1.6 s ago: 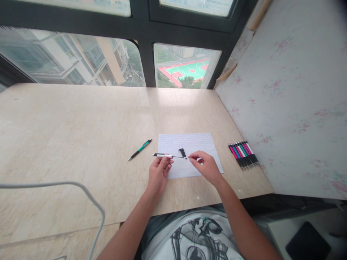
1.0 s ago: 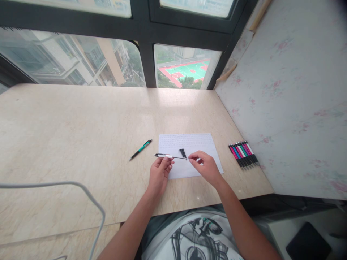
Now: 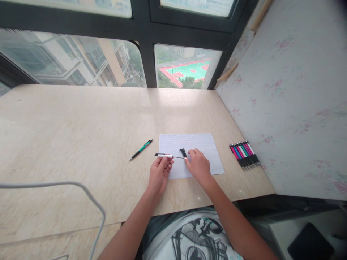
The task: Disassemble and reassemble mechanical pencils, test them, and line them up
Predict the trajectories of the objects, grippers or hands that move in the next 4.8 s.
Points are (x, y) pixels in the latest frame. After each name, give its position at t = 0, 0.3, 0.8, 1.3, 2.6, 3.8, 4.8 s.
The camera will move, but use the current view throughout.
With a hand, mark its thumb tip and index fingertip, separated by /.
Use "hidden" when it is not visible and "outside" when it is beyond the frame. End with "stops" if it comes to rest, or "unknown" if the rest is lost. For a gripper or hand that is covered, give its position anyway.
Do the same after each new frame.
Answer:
white mechanical pencil: (169, 156) (169, 155) (163, 153) (164, 153) (163, 153) (173, 158) (176, 160)
thin black pencil tube: (184, 152) (188, 152) (187, 156) (187, 156) (188, 156) (182, 159) (184, 160)
left hand: (168, 158)/(169, 156) (168, 158)/(169, 157) (162, 154)/(163, 154) (163, 154)/(164, 154) (163, 155)/(163, 154) (172, 160)/(174, 159) (175, 162)/(176, 159)

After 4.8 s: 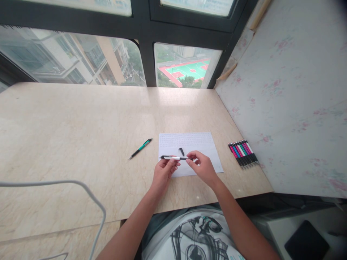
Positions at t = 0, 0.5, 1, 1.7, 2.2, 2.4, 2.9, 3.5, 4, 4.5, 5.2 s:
white mechanical pencil: (175, 158) (176, 159) (177, 159) (176, 159) (176, 159) (176, 159) (176, 160) (176, 160) (177, 160) (179, 165) (176, 160)
thin black pencil tube: (184, 158) (184, 160) (184, 160) (187, 160) (187, 160) (186, 160) (184, 160) (185, 161) (186, 162) (188, 167) (183, 163)
left hand: (174, 160)/(175, 157) (175, 160)/(176, 159) (176, 161)/(177, 159) (176, 161)/(177, 158) (176, 161)/(177, 159) (176, 161)/(177, 158) (175, 160)/(177, 159) (177, 162)/(177, 160) (177, 162)/(178, 160) (181, 168)/(182, 165) (175, 163)/(177, 161)
right hand: (187, 159)/(187, 157) (187, 159)/(187, 166) (188, 160)/(185, 165) (191, 156)/(190, 158) (191, 156)/(194, 160) (190, 157)/(190, 154) (187, 161)/(185, 160) (189, 159)/(188, 169) (189, 158)/(190, 170) (189, 163)/(196, 178) (185, 163)/(187, 173)

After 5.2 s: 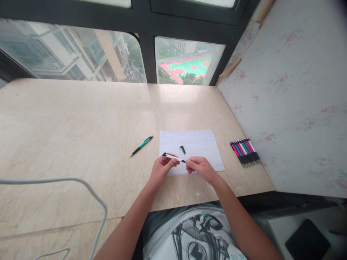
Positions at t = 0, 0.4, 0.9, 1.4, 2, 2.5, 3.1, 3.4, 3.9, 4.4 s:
white mechanical pencil: (177, 158) (172, 155) (169, 154) (168, 152) (171, 152) (175, 155) stops
thin black pencil tube: (184, 161) (180, 158) (178, 157) (177, 152) (178, 153) hidden hidden hidden hidden hidden
small metal pencil tip: (181, 147) (181, 147) (181, 147) (181, 147) (181, 147) (181, 147) (182, 148) (191, 153) (187, 154) (187, 155)
left hand: (176, 161)/(178, 159) (169, 155)/(171, 156) (167, 153)/(168, 155) (166, 152)/(167, 151) (169, 155)/(170, 152) (173, 157)/(173, 154) (169, 155)/(170, 152) stops
right hand: (186, 161)/(188, 172) (189, 150)/(188, 154) (188, 150)/(187, 151) (194, 152)/(193, 151) (188, 155)/(187, 153) (188, 153)/(185, 152) (184, 150)/(181, 150) (192, 153)/(191, 152) (188, 156)/(187, 155) (188, 156)/(187, 160)

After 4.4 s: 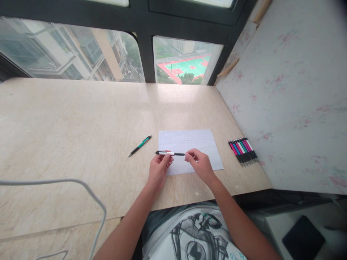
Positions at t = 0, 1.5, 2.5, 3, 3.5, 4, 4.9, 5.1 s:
white mechanical pencil: (172, 154) (172, 154) (226, 147) (225, 143) (209, 144) stops
black rubber grip sleeve: (179, 154) (180, 157) (215, 144) (215, 140) (205, 151) (202, 144) (204, 149) (204, 148)
small metal pencil tip: (186, 155) hidden (211, 143) (207, 150) (203, 157) (197, 146) (199, 154) (200, 154)
left hand: (169, 155)/(170, 152) (171, 155)/(171, 153) (177, 162)/(180, 159) stops
right hand: (187, 155)/(186, 160) (185, 156)/(183, 163) (217, 143)/(220, 145) (217, 136)/(213, 141) (204, 140)/(205, 139) (208, 143)/(206, 138) (210, 144)/(218, 132) (211, 144)/(218, 131)

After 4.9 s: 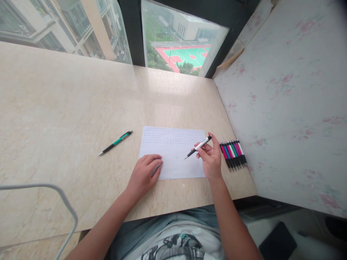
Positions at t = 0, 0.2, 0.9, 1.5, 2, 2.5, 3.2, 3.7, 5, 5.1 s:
white mechanical pencil: (198, 147) (198, 148) (197, 147) (197, 147) (199, 147) (216, 146) (210, 143) (211, 144) (212, 152) (211, 156)
right hand: (200, 149)/(209, 134) (200, 148)/(210, 134) (199, 148)/(209, 134) (199, 149)/(210, 133) (201, 147)/(210, 135) (209, 138)/(204, 138) (200, 137)/(203, 146) (202, 136)/(204, 145) (206, 149)/(214, 139) (207, 151)/(213, 140)

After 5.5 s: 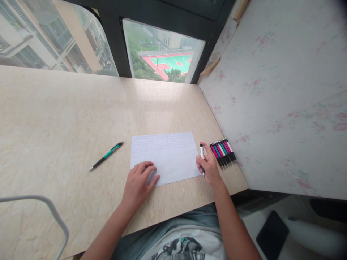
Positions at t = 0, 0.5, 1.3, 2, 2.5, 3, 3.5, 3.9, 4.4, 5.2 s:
white mechanical pencil: (203, 160) (206, 157) (201, 158) (214, 155) stops
green mechanical pencil: (107, 156) (107, 156) (107, 156) (107, 156) (107, 156) (107, 156) (107, 156) (107, 156) (108, 156) (163, 186)
left hand: (156, 175)/(156, 171) (155, 175)/(157, 171) (155, 175)/(156, 171) (155, 175)/(156, 171) (155, 174)/(156, 171) (155, 174)/(156, 171) (155, 174)/(156, 171) (146, 172)/(149, 165) (108, 161)/(110, 155) (163, 189)/(159, 184)
right hand: (197, 157)/(201, 144) (203, 158)/(205, 150) (202, 160)/(203, 162) (216, 159)/(217, 160) (216, 159)/(216, 158) (217, 159)/(217, 159) (216, 158)/(216, 159) (200, 160)/(199, 162) (198, 163)/(196, 166) (175, 186)/(171, 188)

